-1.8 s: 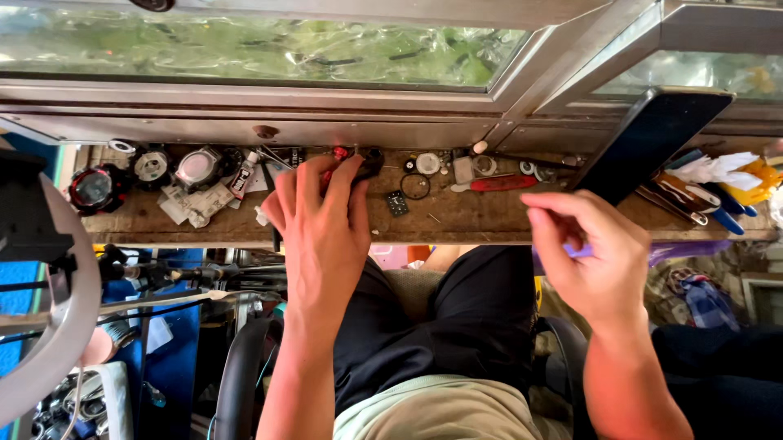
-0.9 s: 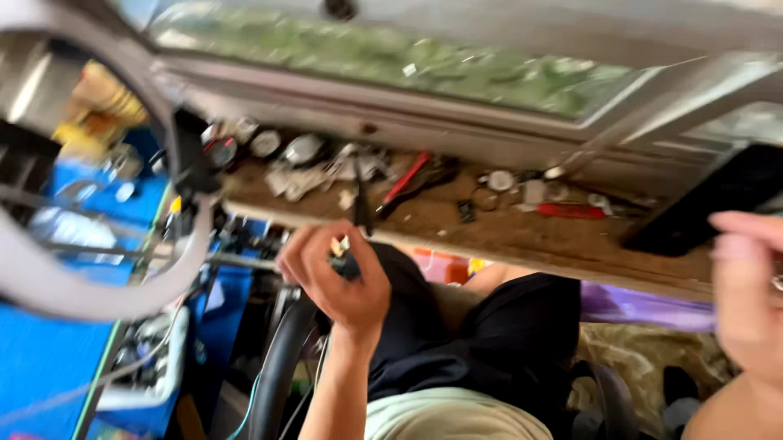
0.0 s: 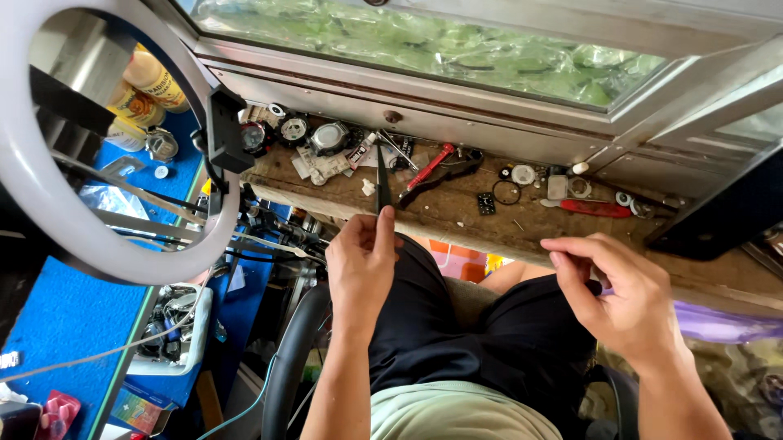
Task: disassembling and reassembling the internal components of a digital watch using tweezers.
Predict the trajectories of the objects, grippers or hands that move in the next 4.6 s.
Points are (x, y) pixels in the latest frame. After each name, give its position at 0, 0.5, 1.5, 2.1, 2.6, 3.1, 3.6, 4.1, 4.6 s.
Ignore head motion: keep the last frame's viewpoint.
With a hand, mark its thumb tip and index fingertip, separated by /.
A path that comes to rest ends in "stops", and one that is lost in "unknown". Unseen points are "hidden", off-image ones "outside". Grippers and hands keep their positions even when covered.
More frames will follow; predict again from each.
black tweezers: (383, 191) (375, 181) (386, 162) (570, 271) (598, 258) (571, 232) (580, 233) (558, 230) (526, 224)
left hand: (389, 210)/(393, 239) (380, 199)/(381, 231) (391, 174)/(408, 190) (553, 284)/(535, 307) (491, 217)/(484, 189) (478, 220)/(479, 191) (415, 193)/(419, 184) (433, 199)/(436, 168) (487, 215)/(490, 190)
right hand: (558, 253)/(545, 249) (558, 259)/(544, 252) (523, 260)/(506, 252) (556, 266)/(559, 249) (597, 270)/(604, 258) (563, 233)/(564, 219) (567, 229)/(570, 219) (547, 227)/(542, 215) (528, 225)/(520, 215)

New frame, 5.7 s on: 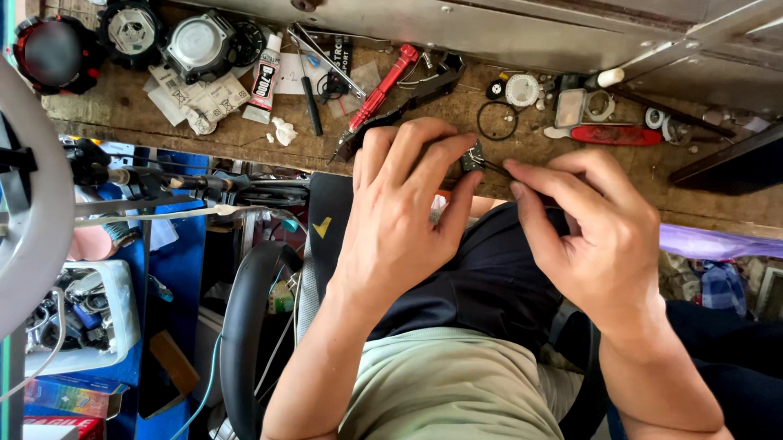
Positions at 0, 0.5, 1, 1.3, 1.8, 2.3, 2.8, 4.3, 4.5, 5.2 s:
left hand: (475, 171)/(473, 139) (477, 170)/(480, 143) (476, 170)/(484, 143) (476, 170)/(485, 143) (479, 172)/(484, 148) stops

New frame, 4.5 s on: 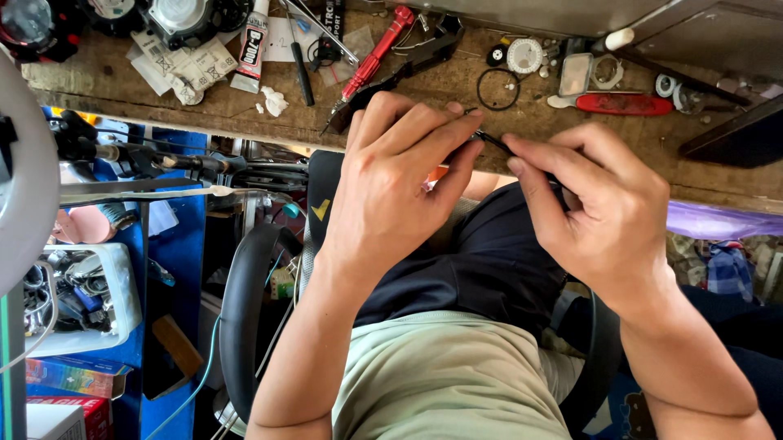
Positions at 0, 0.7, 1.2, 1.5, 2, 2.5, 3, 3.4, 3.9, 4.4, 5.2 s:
black tweezers: (514, 154) (510, 152) (517, 151) (526, 152) (543, 156) (535, 157) (539, 156) (539, 156) (547, 159) (531, 152) (551, 126)
square black watch dial: (475, 136) (477, 137) (474, 136) (473, 136) (473, 134) (479, 137) (481, 138) (477, 134) (476, 131) (475, 128) (487, 114)
left hand: (478, 141)/(482, 115) (478, 142)/(484, 119) (478, 141)/(485, 112) (478, 141)/(484, 113) (477, 138)/(484, 110) (471, 125)/(484, 115) (475, 123)/(482, 116) (458, 122)/(474, 112) (479, 148)/(474, 112) (479, 147)/(472, 113) (453, 127)/(462, 111)
right hand: (518, 150)/(511, 139) (514, 149)/(507, 139) (517, 149)/(513, 136) (525, 146)/(517, 135) (536, 146)/(527, 136) (532, 151)/(523, 143) (535, 148)/(526, 141) (535, 150)/(524, 140) (539, 148)/(529, 137) (503, 136)/(500, 126) (512, 119)/(517, 118)

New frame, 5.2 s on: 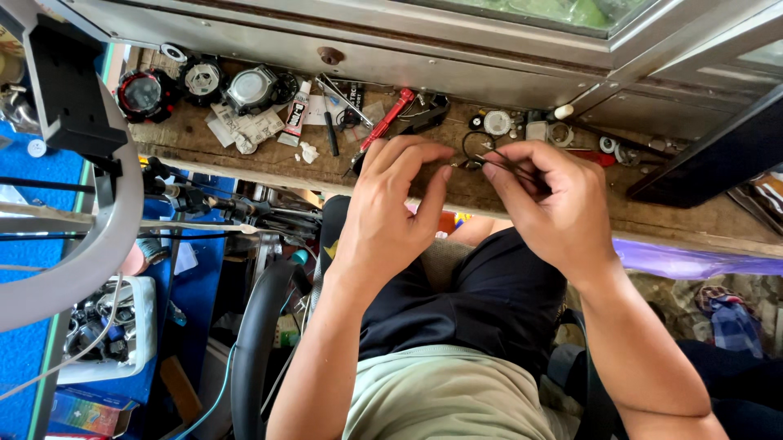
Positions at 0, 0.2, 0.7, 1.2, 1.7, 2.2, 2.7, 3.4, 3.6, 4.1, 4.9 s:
black tweezers: (519, 172) (526, 169) (542, 162) (523, 181) (512, 175) (504, 175) (508, 182) (500, 171) (505, 171) (522, 187) (534, 172)
square black watch dial: (471, 164) (476, 163) (488, 153) (489, 149) (493, 154) (488, 161) (486, 162) (489, 162) (495, 160) stops
left hand: (444, 170)/(450, 159) (455, 175)/(465, 161) (471, 162)/(484, 137) (476, 160)/(490, 123) (480, 176)/(487, 126) (478, 177)/(469, 113) (471, 179)/(463, 108) (480, 176)/(477, 116) (487, 172)/(486, 122) (493, 188)/(498, 139) (498, 182)/(493, 148)
right hand: (490, 168)/(493, 167) (493, 167)/(496, 161) (499, 158)/(507, 140) (494, 158)/(501, 139) (489, 163)/(502, 148) (484, 165)/(498, 151) (480, 177)/(496, 156) (485, 170)/(499, 155) (492, 167)/(504, 156) stops

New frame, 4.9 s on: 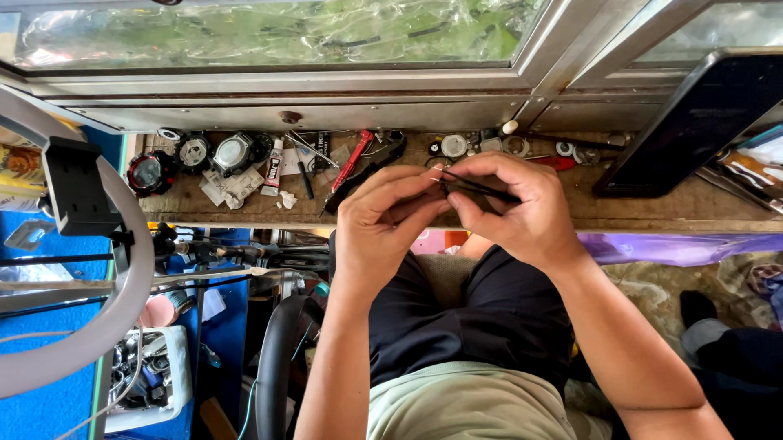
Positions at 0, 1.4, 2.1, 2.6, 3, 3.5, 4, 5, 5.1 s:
black tweezers: (480, 188) (508, 165) (513, 158) (520, 161) (514, 168) (516, 187) (513, 195) stops
square black watch dial: (442, 186) (413, 198) (432, 179) (445, 181) (440, 191) stops
small round white-rimmed watch movement: hidden (477, 171) (483, 169) (490, 174) (484, 187) (475, 194) (469, 196) stops
left hand: (446, 203)/(433, 174) (419, 220)/(407, 177) (439, 204)/(423, 159) (453, 202)/(441, 162) (448, 214)/(434, 172) (443, 215)/(431, 180) (446, 215)/(434, 185) (450, 211)/(439, 183) (450, 211)/(439, 182)
right hand: (449, 198)/(453, 176) (483, 179)/(483, 150) (490, 173)/(488, 149) (494, 179)/(488, 154) (488, 196)/(488, 171) (478, 201)/(495, 186) (471, 203)/(490, 192) (470, 199)/(482, 189) (469, 199)/(481, 189)

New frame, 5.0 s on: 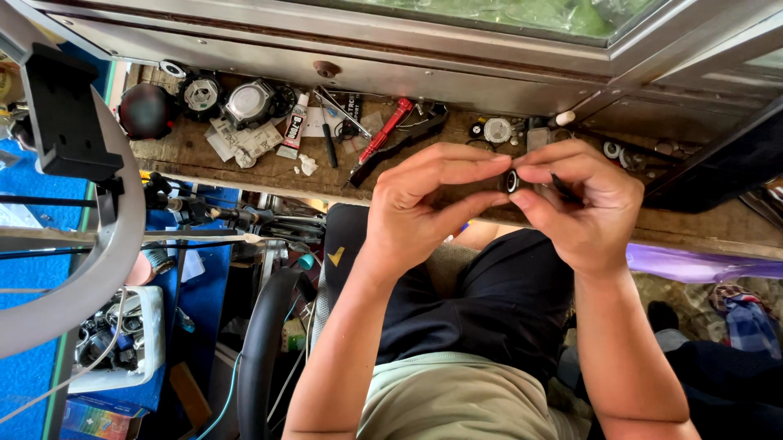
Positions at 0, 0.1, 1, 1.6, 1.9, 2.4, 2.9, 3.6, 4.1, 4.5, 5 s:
black tweezers: (564, 189) (564, 189) (562, 190) (563, 189) (559, 185) (557, 176) (558, 172) (560, 175) (561, 192) (553, 189) (549, 186)
square black watch dial: (503, 181) (502, 181) (504, 178) (508, 177) (507, 177) (507, 176) (506, 170) (506, 163) (502, 157) stops
small round white-rimmed watch movement: (511, 181) (511, 181) (508, 178) (510, 178) (509, 177) (509, 176) (509, 170) (507, 164) (503, 158) stops
left hand: (505, 200)/(503, 166) (505, 200)/(504, 165) (505, 197)/(504, 167) (509, 195)/(504, 171) (506, 190)/(505, 170) (508, 189)/(507, 166) (500, 180)/(504, 150) (489, 173)/(501, 138) (496, 176)/(499, 137) (489, 167)/(495, 147) (488, 162)/(492, 139)
right hand: (514, 189)/(531, 180) (512, 189)/(530, 179) (510, 182)/(521, 177) (507, 183)/(524, 178) (508, 181)/(523, 178) (510, 184)/(524, 166) (507, 183)/(524, 163) (503, 171)/(530, 164) (501, 166)/(533, 155) (499, 162)/(524, 157) (500, 160)/(519, 144)

